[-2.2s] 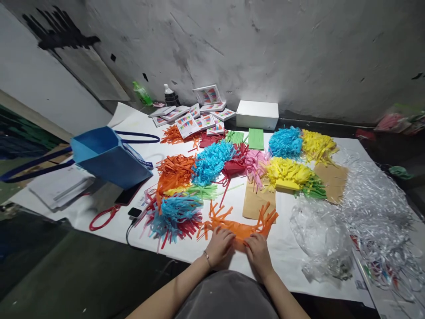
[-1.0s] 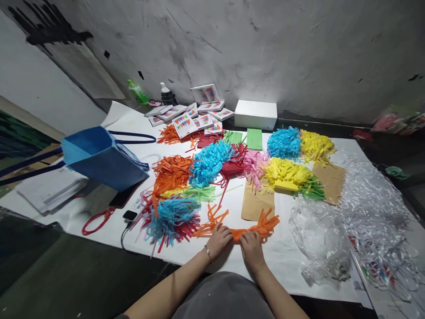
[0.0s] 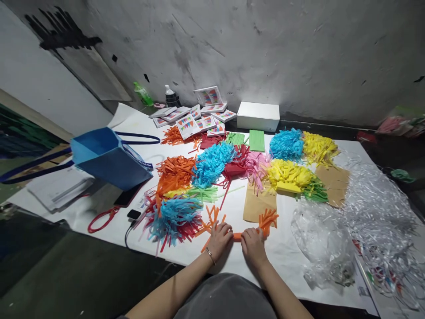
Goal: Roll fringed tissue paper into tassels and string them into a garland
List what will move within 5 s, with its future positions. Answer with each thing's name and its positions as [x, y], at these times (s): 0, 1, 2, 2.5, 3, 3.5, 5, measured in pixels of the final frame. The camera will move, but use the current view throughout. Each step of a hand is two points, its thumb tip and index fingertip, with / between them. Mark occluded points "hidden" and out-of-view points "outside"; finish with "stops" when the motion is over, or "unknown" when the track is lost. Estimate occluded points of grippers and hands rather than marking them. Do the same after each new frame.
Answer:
orange fringed tissue tassel: [237, 237] [236, 239] [235, 241] [239, 243] [237, 241] [245, 243] [300, 272]
left hand: [232, 236]/[234, 235] [232, 240]/[233, 239] [230, 239]/[230, 242] [231, 239]/[231, 241] [235, 241]/[235, 246] [248, 243]/[244, 246] [315, 234]/[313, 233]
right hand: [240, 237]/[240, 236] [240, 241]/[239, 243] [239, 242]/[239, 245] [248, 243]/[247, 246] [239, 244]/[238, 243] [249, 243]/[244, 242] [310, 269]/[302, 277]

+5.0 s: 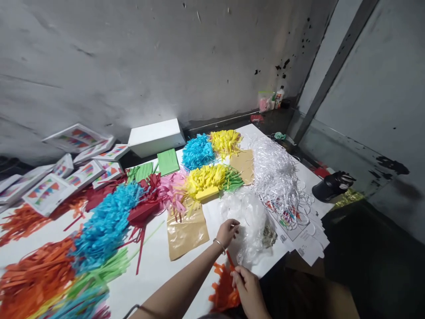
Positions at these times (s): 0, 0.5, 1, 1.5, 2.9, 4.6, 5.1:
orange fringed tissue tassel: [227, 284] [205, 282] outside outside outside hidden hidden
left hand: [240, 226]/[240, 225] [199, 269]/[200, 254] outside outside outside [177, 288]/[182, 273] unknown
right hand: [234, 271]/[233, 284] [205, 268]/[204, 281] outside outside outside [215, 281]/[210, 273] [283, 223]/[281, 222]

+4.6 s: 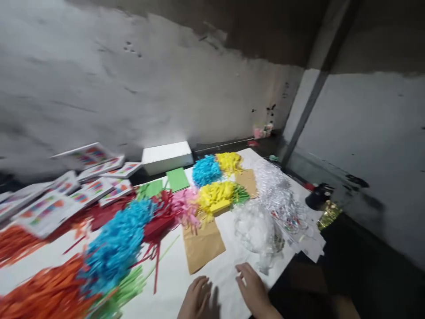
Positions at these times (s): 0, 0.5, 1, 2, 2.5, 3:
white ribbon string: hidden hidden [293, 228] [182, 301] [180, 306] [185, 301]
right hand: [242, 280]/[236, 273] [289, 227]/[287, 227] [294, 230]/[290, 231] [192, 315]/[190, 289] [182, 307]/[189, 302] [221, 268]/[221, 277]

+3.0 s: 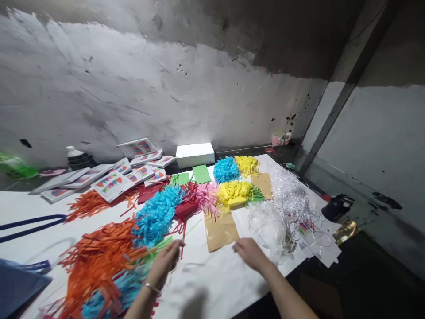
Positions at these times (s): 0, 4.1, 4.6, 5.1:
white ribbon string: [209, 261] [156, 278] [188, 257] [195, 257]
left hand: [180, 241]/[184, 247] [113, 291]/[122, 295] [191, 261]/[193, 269] [198, 262]/[200, 271]

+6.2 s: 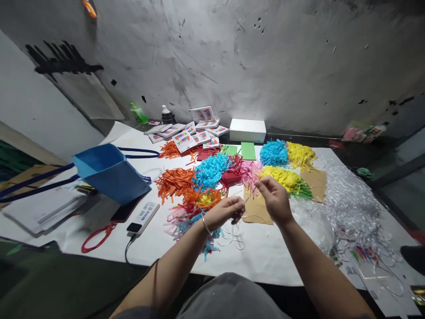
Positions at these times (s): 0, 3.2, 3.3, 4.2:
white ribbon string: [238, 226] hidden [237, 222] [231, 214]
green tissue tassel: hidden [208, 204] [220, 204] [233, 234]
left hand: [246, 203]/[241, 210] [209, 203]/[214, 202] [216, 211]/[222, 211] [224, 231]/[230, 224]

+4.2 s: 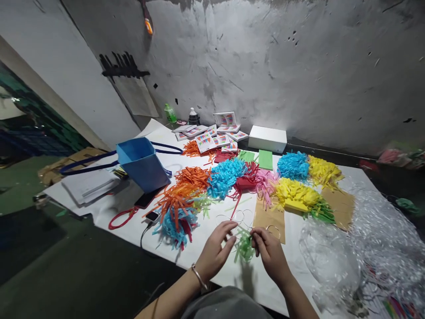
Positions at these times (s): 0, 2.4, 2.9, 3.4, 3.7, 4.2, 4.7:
green tissue tassel: [244, 245] hidden hidden [208, 243] [234, 243] [239, 241] [238, 243]
left hand: [237, 240]/[243, 233] outside unknown

